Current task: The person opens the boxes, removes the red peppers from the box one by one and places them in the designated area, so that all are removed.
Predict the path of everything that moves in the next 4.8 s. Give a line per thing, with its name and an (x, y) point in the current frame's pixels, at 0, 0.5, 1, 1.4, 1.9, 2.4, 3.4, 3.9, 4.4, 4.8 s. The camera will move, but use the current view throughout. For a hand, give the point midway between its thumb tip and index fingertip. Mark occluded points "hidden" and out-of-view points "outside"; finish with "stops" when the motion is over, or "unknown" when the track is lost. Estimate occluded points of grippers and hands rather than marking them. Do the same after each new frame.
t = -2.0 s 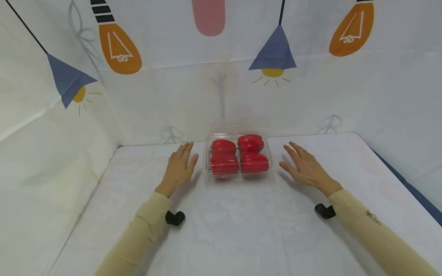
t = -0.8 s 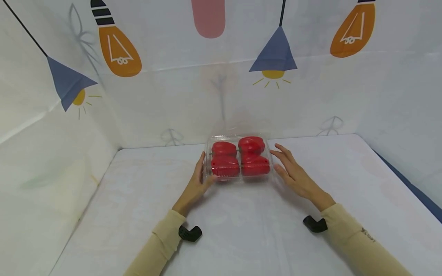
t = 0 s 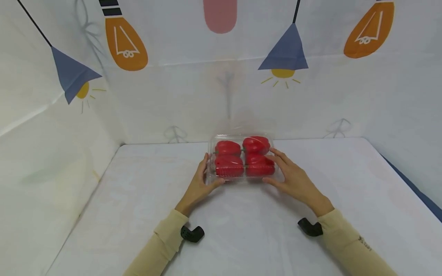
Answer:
right hand: (267, 171) (269, 170) (270, 172) (272, 172) (272, 172) (272, 171) (272, 171) (273, 170) (278, 168) (283, 160)

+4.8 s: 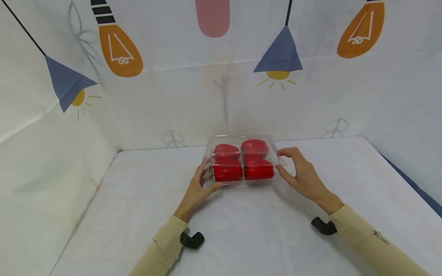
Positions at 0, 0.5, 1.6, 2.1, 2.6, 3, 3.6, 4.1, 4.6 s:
clear plastic clamshell box: (242, 158) (242, 156) (241, 151) (241, 147) stops
left hand: (214, 172) (206, 165) stops
right hand: (280, 162) (283, 149) (280, 125) (276, 122) (273, 127) (270, 140) (261, 161) (257, 169) (257, 171)

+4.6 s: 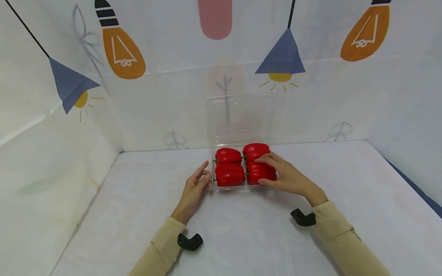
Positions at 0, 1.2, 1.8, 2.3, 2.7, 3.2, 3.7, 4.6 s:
red bell pepper: (262, 173) (263, 172) (266, 170) (268, 165) (270, 162) (273, 156) (278, 150) (286, 149)
right hand: (259, 174) (259, 171) (262, 168) (268, 162) (271, 158) (279, 151) (287, 144) (299, 141)

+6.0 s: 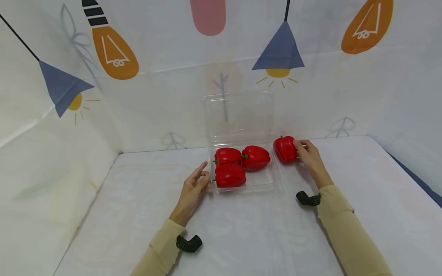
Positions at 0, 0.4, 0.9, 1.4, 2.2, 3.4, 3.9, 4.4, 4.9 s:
right hand: (299, 141) (300, 142) (301, 141) (306, 139) (295, 135) (271, 145) (258, 156) (255, 158) (255, 159)

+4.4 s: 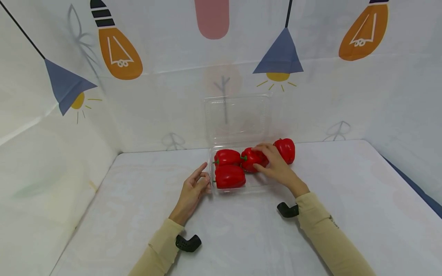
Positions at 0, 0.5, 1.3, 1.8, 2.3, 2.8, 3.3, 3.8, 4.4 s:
right hand: (255, 160) (255, 160) (255, 161) (254, 160) (254, 160) (254, 159) (254, 158) (256, 155) (258, 152)

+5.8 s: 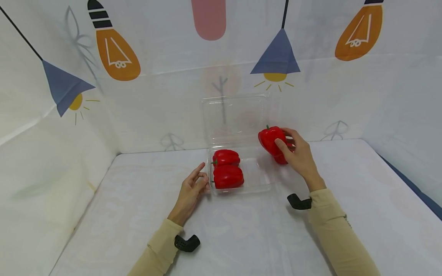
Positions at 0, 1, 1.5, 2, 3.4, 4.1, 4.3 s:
red bell pepper: (273, 140) (285, 138) (293, 137) (300, 137) (304, 146) stops
right hand: (281, 136) (296, 132) (306, 131) (314, 130) (318, 140) (317, 144) (317, 145)

